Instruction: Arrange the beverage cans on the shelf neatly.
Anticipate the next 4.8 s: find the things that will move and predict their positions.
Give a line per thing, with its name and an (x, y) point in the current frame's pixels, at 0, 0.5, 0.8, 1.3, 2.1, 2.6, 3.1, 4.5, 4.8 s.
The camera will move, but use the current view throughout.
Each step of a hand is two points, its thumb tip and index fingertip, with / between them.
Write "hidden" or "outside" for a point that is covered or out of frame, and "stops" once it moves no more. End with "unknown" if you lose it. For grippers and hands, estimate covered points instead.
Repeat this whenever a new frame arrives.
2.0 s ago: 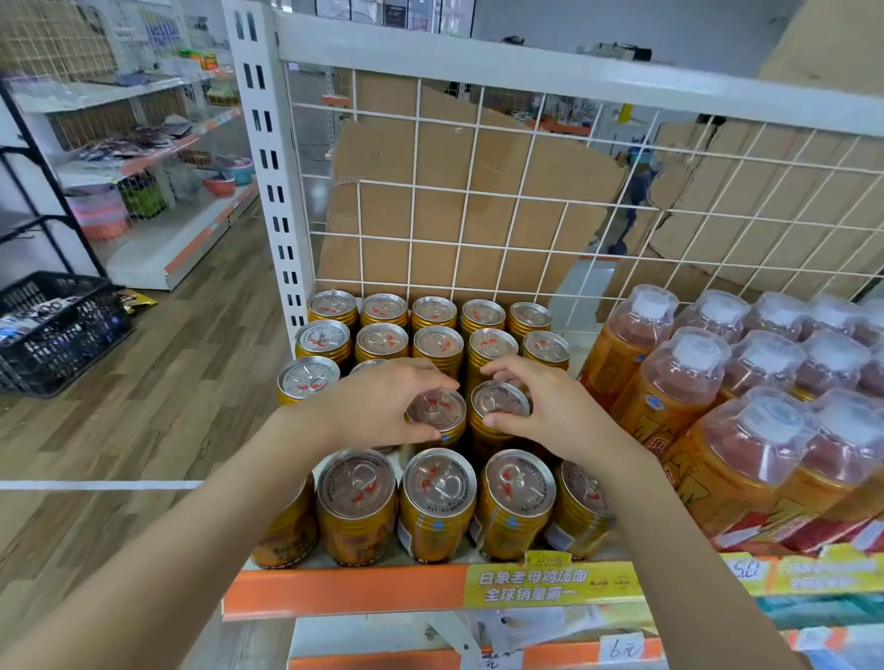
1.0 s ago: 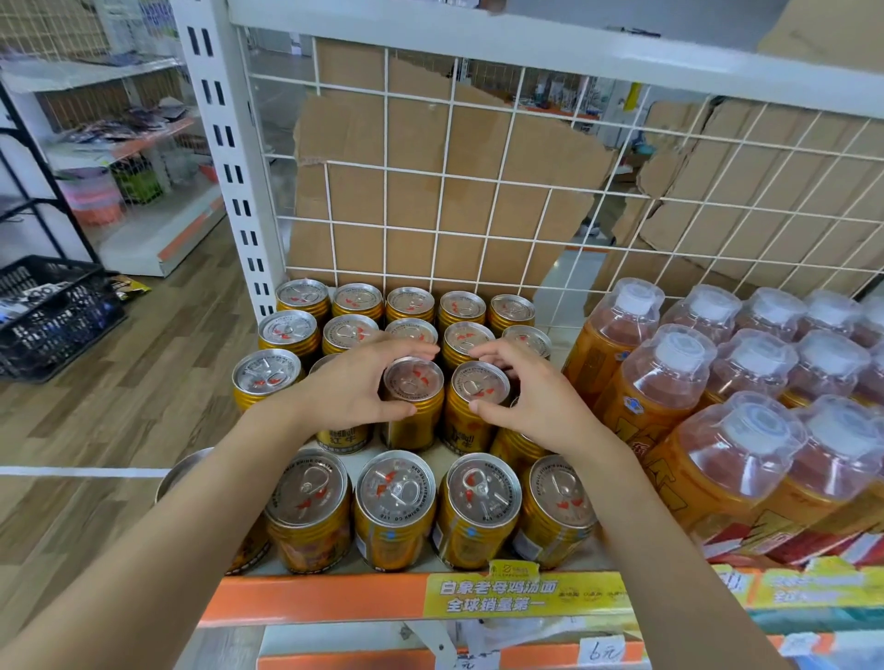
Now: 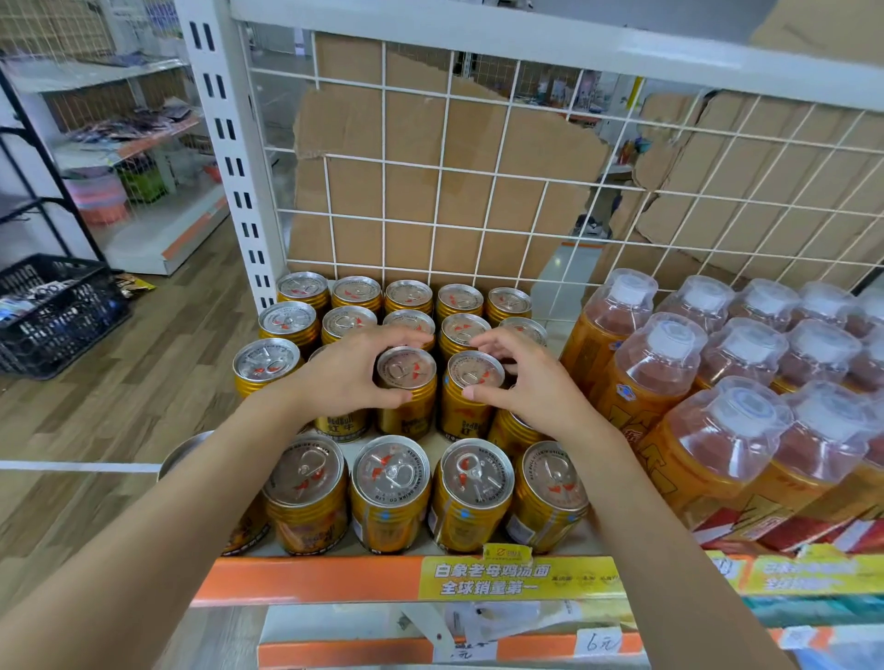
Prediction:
gold drink can: (405, 387) (406, 388) (403, 389) (398, 391) (370, 396) stops
gold drink can: (512, 432) (512, 432) (512, 432) (512, 432) (528, 408) (524, 402) (525, 397) stops
gold drink can: (218, 504) (218, 504) (218, 504) (218, 504) (218, 504) (218, 504) (218, 504) (218, 504) (186, 503)
left hand: (412, 397)/(434, 333) (416, 398)/(434, 342) (414, 398)/(438, 344) (412, 399)/(437, 354) (489, 377)/(502, 342) (489, 377)/(501, 341) (490, 375)/(502, 341) (210, 459)/(238, 410) (226, 525)/(238, 430)
right hand: (460, 392)/(464, 343) (453, 389)/(465, 343) (453, 390)/(465, 350) (455, 386)/(463, 343) (537, 411)/(522, 357) (529, 400)/(523, 332) (524, 392)/(522, 332) (474, 472)/(478, 406) (343, 514)/(347, 435)

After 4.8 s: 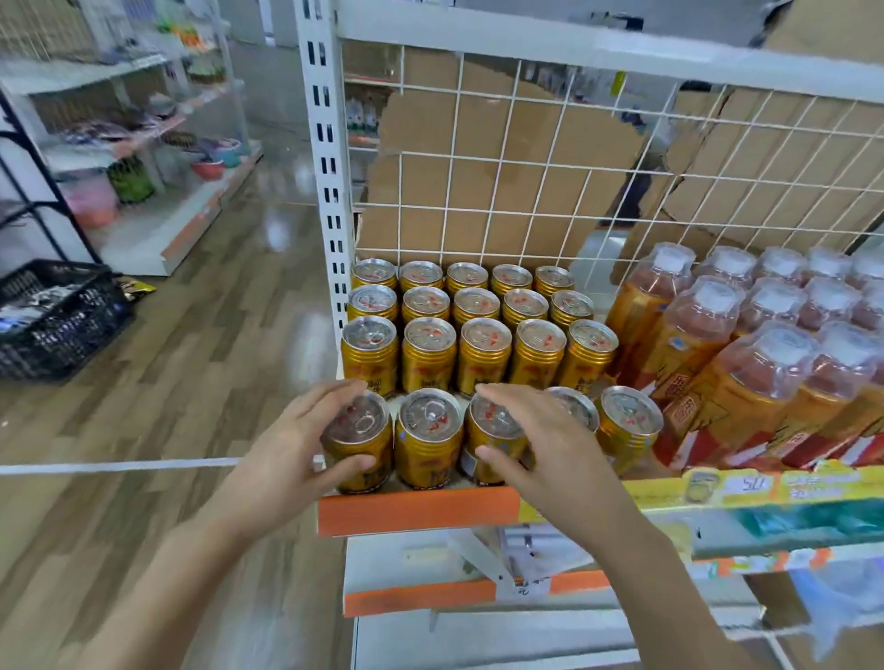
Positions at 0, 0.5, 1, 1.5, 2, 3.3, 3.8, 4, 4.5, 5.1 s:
gold drink can: (358, 441) (358, 417) (366, 406) (375, 400) (373, 400) (375, 398) (371, 393) stops
gold drink can: (428, 437) (423, 428) (427, 410) (434, 402) (435, 401) stops
gold drink can: (492, 439) (492, 439) (492, 439) (492, 439) (492, 439) (492, 439) (492, 439) (492, 439) (487, 436) (493, 414)
gold drink can: (569, 414) (569, 414) (569, 414) (569, 414) (569, 414) (569, 414) (569, 414) (569, 414) (565, 434) (563, 406)
left hand: (385, 459)/(372, 388) (361, 435)/(353, 362) (369, 444)/(355, 380) (389, 443)/(349, 348) (383, 441)/(359, 352) (383, 452)/(368, 390) (372, 416)/(365, 361) (447, 414)/(459, 373) (515, 449)/(520, 379) (506, 416)/(529, 360)
right hand: (476, 445)/(472, 384) (408, 429)/(408, 358) (414, 401)/(422, 341) (422, 398)/(431, 337) (420, 395)/(436, 341) (427, 398)/(434, 342) (511, 367)/(519, 325) (568, 401)/(569, 358) (554, 443)/(548, 369) (543, 404)/(556, 349)

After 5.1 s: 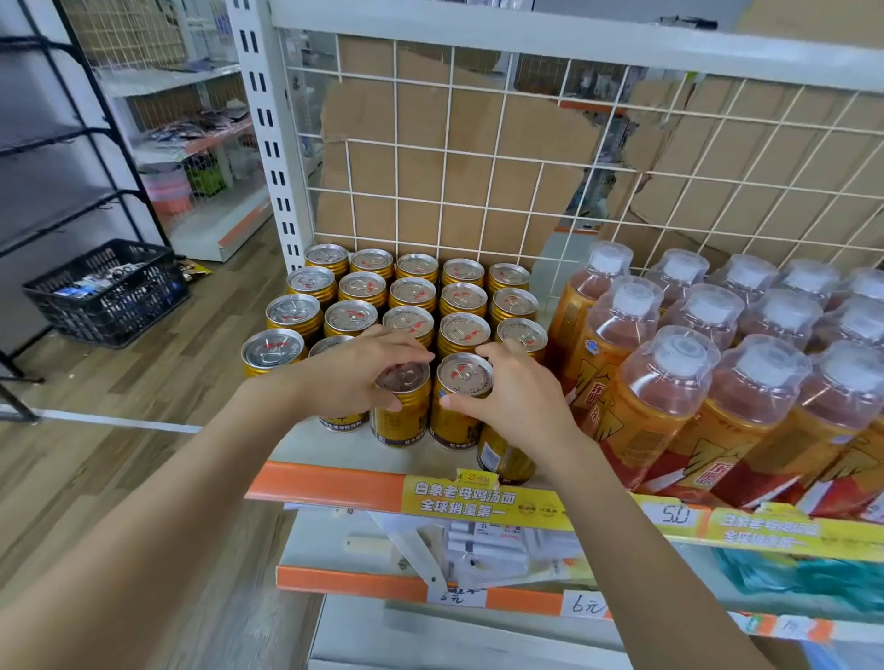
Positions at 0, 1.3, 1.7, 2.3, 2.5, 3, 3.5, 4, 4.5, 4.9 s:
gold drink can: (506, 453) (506, 453) (506, 453) (510, 433) (516, 431) (519, 416) (521, 406) (523, 403) (515, 396) (515, 396)
left hand: (400, 403)/(437, 351) (408, 397)/(433, 345) (405, 395)/(438, 346) (460, 402)/(481, 342) (468, 401)/(491, 347) (467, 401)/(494, 339) (463, 401)/(493, 339) (472, 405)/(492, 341) (444, 404)/(460, 340) (373, 462)/(371, 391)
right hand: (438, 395)/(473, 343) (450, 377)/(468, 352) (449, 379)/(469, 356) (487, 415)/(521, 355) (499, 411)/(525, 351) (498, 399)/(519, 340) (505, 374)/(529, 333) (507, 374)/(536, 337) (524, 408)/(546, 349) (671, 536)/(700, 449)

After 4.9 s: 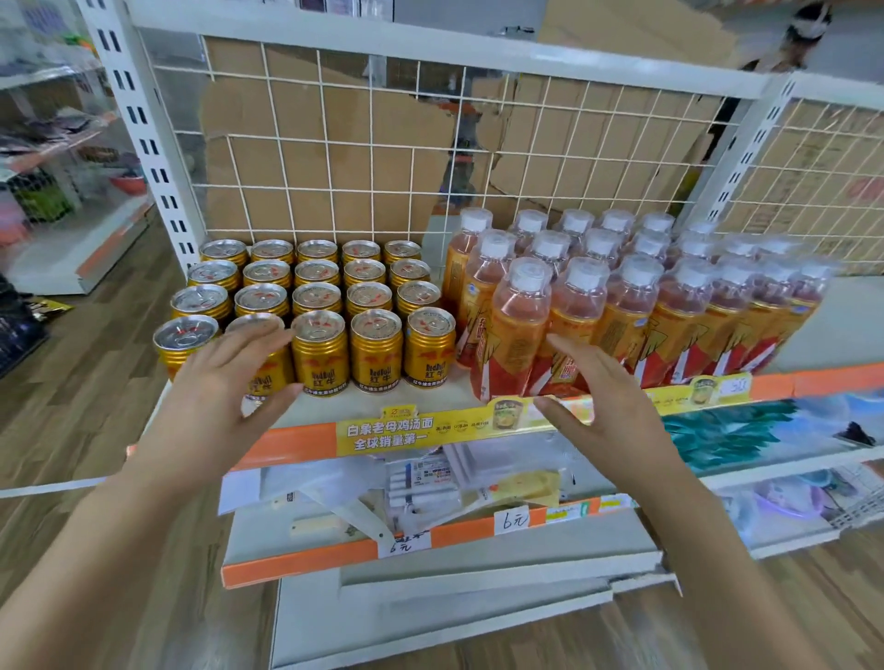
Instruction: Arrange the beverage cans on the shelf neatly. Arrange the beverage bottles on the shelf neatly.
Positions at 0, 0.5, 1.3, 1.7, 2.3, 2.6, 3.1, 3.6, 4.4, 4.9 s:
orange drink bottle: (464, 254) (464, 254) (464, 254) (464, 254) (468, 249) (471, 246) (488, 238) (489, 238) (497, 234) (497, 234)
orange drink bottle: (526, 231) (526, 231) (526, 231) (526, 231) (523, 236) (520, 236) (526, 231) (526, 228) (548, 217) (548, 217)
left hand: (305, 387)/(293, 342) (456, 450)/(425, 400) (538, 244)/(520, 235) (516, 215)/(498, 202) (482, 235)/(477, 210) (480, 217)/(475, 196) (490, 210)/(501, 189) (493, 229)/(503, 191) (528, 200)/(532, 161) (589, 189)/(579, 158)
right hand: (534, 395)/(544, 333) (701, 489)/(712, 426) (687, 254)/(699, 215) (583, 210)/(566, 173) (520, 237)/(503, 213) (516, 217)/(503, 197) (510, 206)/(514, 188) (510, 208)/(521, 192) (623, 182)/(618, 155) (683, 190)/(666, 165)

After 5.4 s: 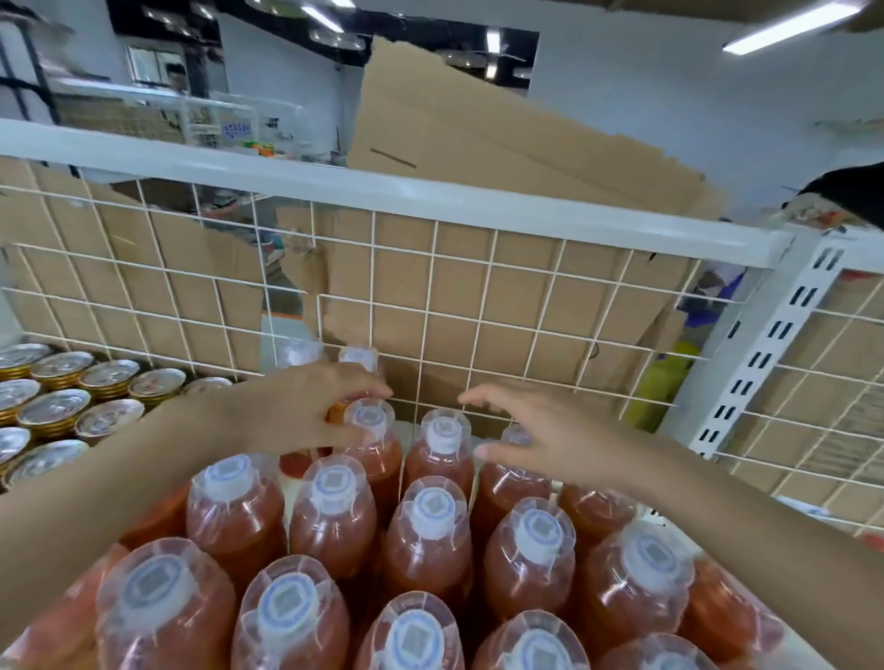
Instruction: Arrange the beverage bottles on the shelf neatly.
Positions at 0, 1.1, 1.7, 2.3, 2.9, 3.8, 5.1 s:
orange drink bottle: (370, 445) (409, 441) (411, 425) (410, 426) (417, 415) stops
orange drink bottle: (441, 449) (471, 434) (465, 431) (463, 427) (477, 434) stops
orange drink bottle: (511, 477) (511, 477) (511, 477) (511, 477) (511, 477) (524, 474) (528, 447)
left hand: (381, 420)/(408, 375) (418, 397)/(436, 375) (417, 382)/(439, 360) (420, 383)/(438, 351) (410, 408)/(420, 343) (567, 464)/(560, 408) (530, 400)/(559, 379)
right hand: (465, 446)/(447, 388) (460, 408)/(467, 375) (455, 391)/(469, 363) (464, 392)/(476, 345) (619, 454)/(641, 379) (620, 488)/(594, 418) (606, 465)/(588, 416)

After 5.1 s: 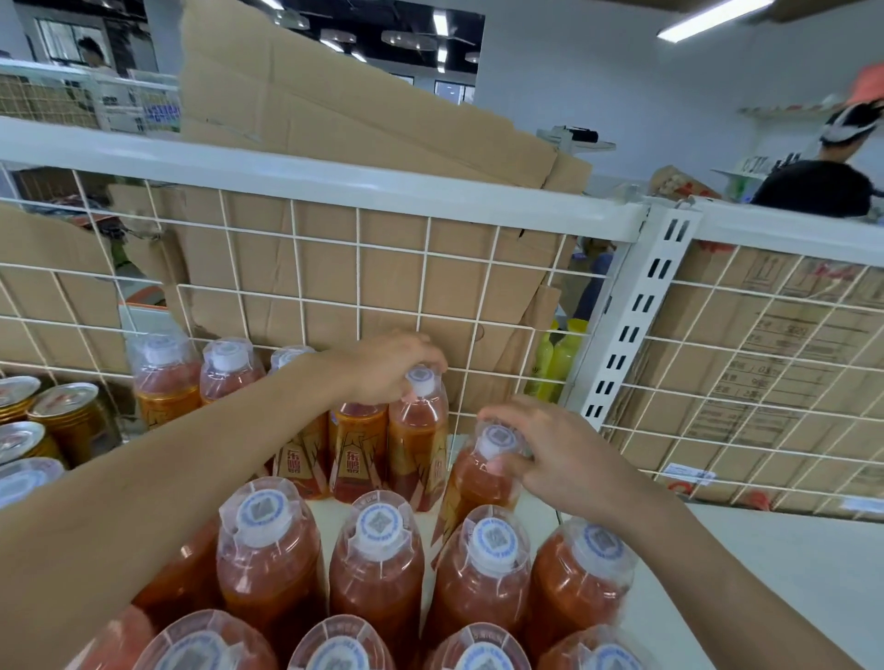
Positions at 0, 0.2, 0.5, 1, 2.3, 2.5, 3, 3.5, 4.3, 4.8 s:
orange drink bottle: (418, 435) (424, 439) (424, 439) (421, 438) (426, 401) stops
orange drink bottle: (479, 481) (480, 476) (480, 476) (479, 477) (488, 460) stops
orange drink bottle: hidden hidden hidden hidden outside outside outside outside (62, 465) (108, 457)
orange drink bottle: (7, 529) (7, 529) (7, 529) (7, 529) (7, 529) (7, 529) (7, 529) outside (157, 472) (191, 461)
left hand: (415, 387)/(447, 364) (423, 383)/(464, 367) (442, 412)/(464, 368) (423, 418)/(461, 376) outside outside outside outside (83, 424)/(116, 374) (141, 408)/(154, 366)
right hand: (476, 449)/(463, 400) (478, 449)/(465, 400) (476, 451)/(466, 405) (468, 447)/(462, 399) outside outside outside/(116, 558) outside (135, 429)/(153, 383) (146, 409)/(218, 381)

